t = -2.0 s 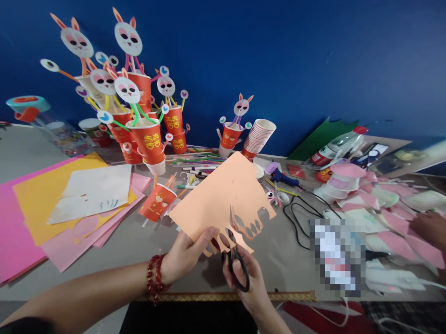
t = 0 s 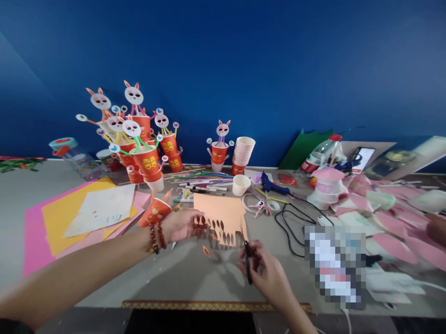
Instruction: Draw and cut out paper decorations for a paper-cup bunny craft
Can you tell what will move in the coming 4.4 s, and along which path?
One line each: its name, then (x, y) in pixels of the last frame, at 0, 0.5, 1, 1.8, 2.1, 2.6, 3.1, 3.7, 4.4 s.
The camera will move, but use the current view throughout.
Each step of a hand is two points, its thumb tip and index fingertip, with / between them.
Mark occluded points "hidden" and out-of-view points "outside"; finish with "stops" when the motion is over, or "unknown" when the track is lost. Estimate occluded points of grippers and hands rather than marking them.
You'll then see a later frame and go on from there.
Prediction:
black-handled scissors: (247, 250) (233, 230) (235, 228) (234, 228) (235, 228) (235, 228) (234, 228) (235, 228) (239, 230)
left hand: (207, 213)/(204, 213) (203, 211)/(208, 218) (217, 237)/(218, 238) (213, 239)/(212, 239) (214, 242)/(216, 240) (211, 245)/(214, 247) (214, 248)/(215, 249) (214, 257)/(213, 257) (204, 267)/(211, 269)
right hand: (239, 261)/(244, 253) (234, 236)/(234, 227) (233, 235)/(235, 228) (229, 237)/(234, 232) (229, 237)/(233, 231) (230, 237)/(234, 231) (231, 237)/(234, 231) (231, 237)/(234, 231) (232, 239)/(237, 229)

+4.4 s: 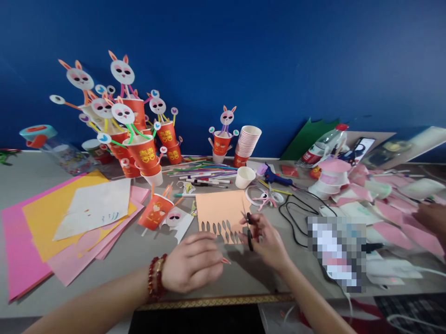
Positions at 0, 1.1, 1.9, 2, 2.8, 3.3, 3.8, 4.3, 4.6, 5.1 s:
black-handled scissors: (247, 225) (238, 234) (219, 247) (220, 247) (220, 248) (222, 248) (217, 249) stops
small paper bunny ear cutout: (226, 261) (216, 237) (209, 221) (209, 222) (209, 222) (210, 222) (208, 220) (208, 228) stops
left hand: (218, 268)/(225, 269) (214, 236)/(214, 241) (210, 222)/(209, 229) (210, 223)/(209, 231) (211, 222)/(208, 230) (210, 223)/(209, 229) (209, 221)/(206, 227) (211, 232)/(207, 235) stops
right hand: (241, 234)/(245, 223) (216, 247)/(226, 238) (214, 260)/(215, 262) (214, 260)/(215, 262) (212, 261)/(222, 262) (215, 260)/(223, 263) (212, 261)/(213, 263) (211, 258)/(206, 253) stops

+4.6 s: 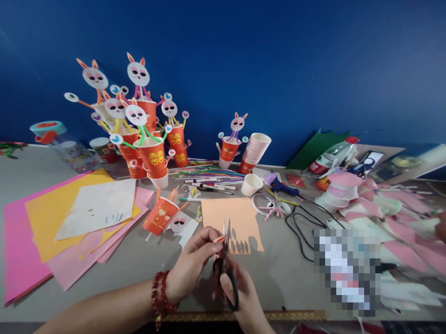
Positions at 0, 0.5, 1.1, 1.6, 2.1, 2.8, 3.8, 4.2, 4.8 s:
black-handled scissors: (226, 259) (226, 259) (232, 256) (251, 246) (245, 245) (234, 266) (235, 267) (235, 267) (241, 260)
small paper bunny ear cutout: (219, 239) (219, 239) (220, 241) (228, 251) (225, 249) (225, 247) (224, 246) (224, 246) (222, 242)
left hand: (222, 243)/(216, 246) (222, 243)/(216, 248) (224, 244)/(217, 250) (228, 252)/(224, 261) (223, 245)/(222, 253) (229, 244)/(221, 251) (225, 245)/(222, 247) (226, 246)/(222, 247) (220, 240)/(219, 241)
right hand: (221, 271)/(213, 265) (220, 271)/(213, 267) (223, 266)/(224, 269) (228, 253)/(239, 246) (223, 257)/(232, 249) (234, 283)/(234, 279) (232, 281)/(239, 281) (231, 281)/(239, 281) (233, 268)/(244, 274)

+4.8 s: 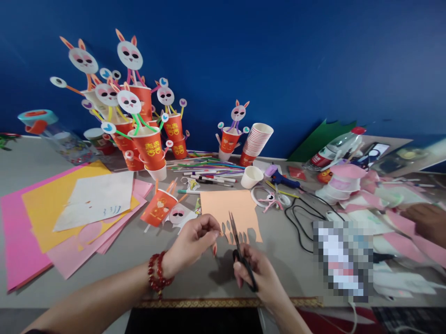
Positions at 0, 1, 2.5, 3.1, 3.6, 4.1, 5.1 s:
black-handled scissors: (239, 250) (249, 252) (257, 248) (255, 247) (254, 246) (238, 269) (239, 270)
small paper bunny ear cutout: (220, 234) hidden (232, 255) (230, 253) (230, 251) (225, 249) (224, 248)
small paper bunny ear cutout: (215, 250) (216, 249) (233, 255) (230, 254) (231, 252) (225, 250) (225, 249)
left hand: (218, 232)/(218, 233) (219, 248)/(219, 244) (231, 255)/(229, 261) (233, 254)/(225, 257) (231, 252)/(226, 256) (225, 248)/(223, 251) (223, 249)/(222, 252)
right hand: (231, 259)/(242, 264) (242, 260)/(246, 264) (235, 251)/(243, 243) (233, 250)/(240, 242) (231, 251)/(240, 241) (237, 290)/(242, 284) (234, 288)/(248, 281)

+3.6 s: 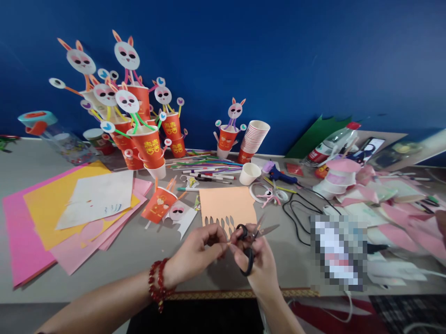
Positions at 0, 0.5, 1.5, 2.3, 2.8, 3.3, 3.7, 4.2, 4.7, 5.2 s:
black-handled scissors: (251, 238) (236, 261) (238, 262) (239, 261) (249, 236) (254, 235) (237, 239) (234, 257) stops
small paper bunny ear cutout: (229, 244) (223, 242) (223, 241) (221, 239) (229, 244) (227, 234) (221, 233) (222, 237) stops
small paper bunny ear cutout: (229, 244) (223, 242) (223, 241) (221, 239) (229, 244) (227, 234) (221, 233) (222, 237) stops
left hand: (229, 244)/(224, 249) (224, 241)/(222, 244) (221, 242)/(220, 245) (221, 240)/(219, 241) (231, 241)/(222, 246) (229, 233)/(224, 236) (223, 231)/(220, 235) (225, 238)/(217, 240) stops
right hand: (229, 243)/(237, 234) (235, 280)/(240, 275) (233, 279)/(246, 272) (232, 277)/(249, 272) (229, 243)/(237, 235) (234, 235)/(239, 232) (224, 251)/(230, 245) (231, 270)/(239, 268) (230, 269)/(240, 267) (231, 272)/(244, 268)

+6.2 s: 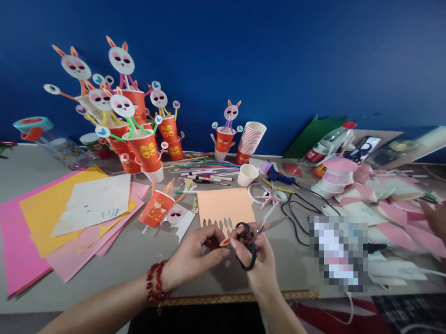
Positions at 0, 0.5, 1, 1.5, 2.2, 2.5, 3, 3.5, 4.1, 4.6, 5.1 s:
black-handled scissors: (251, 239) (243, 239) (229, 258) (229, 258) (229, 257) (230, 258) (247, 243) (257, 232) (250, 230) (249, 230) (246, 230)
small paper bunny ear cutout: (225, 242) (217, 235) (213, 233) (214, 232) (214, 233) (213, 232) (212, 229) (205, 229) (201, 240) (218, 224) (213, 221)
small paper bunny ear cutout: (225, 242) (217, 235) (214, 233) (214, 232) (215, 233) (214, 232) (213, 229) (205, 229) (199, 245) (200, 242) (201, 239)
left hand: (230, 248)/(226, 249) (221, 237)/(216, 243) (219, 236)/(215, 241) (218, 235)/(216, 240) (218, 235)/(215, 240) (218, 235)/(215, 238) (219, 230)/(214, 236) (208, 230)/(204, 236) (193, 247)/(199, 250) (216, 225)/(216, 228) (210, 221)/(212, 224)
right hand: (234, 237)/(240, 234) (227, 247)/(231, 242) (223, 273)/(232, 271) (222, 270)/(233, 270) (224, 270)/(234, 270) (222, 269)/(237, 272) (238, 253)/(248, 252) (254, 237)/(264, 238) (254, 235)/(260, 235) (257, 237)/(259, 234) (250, 234)/(250, 232)

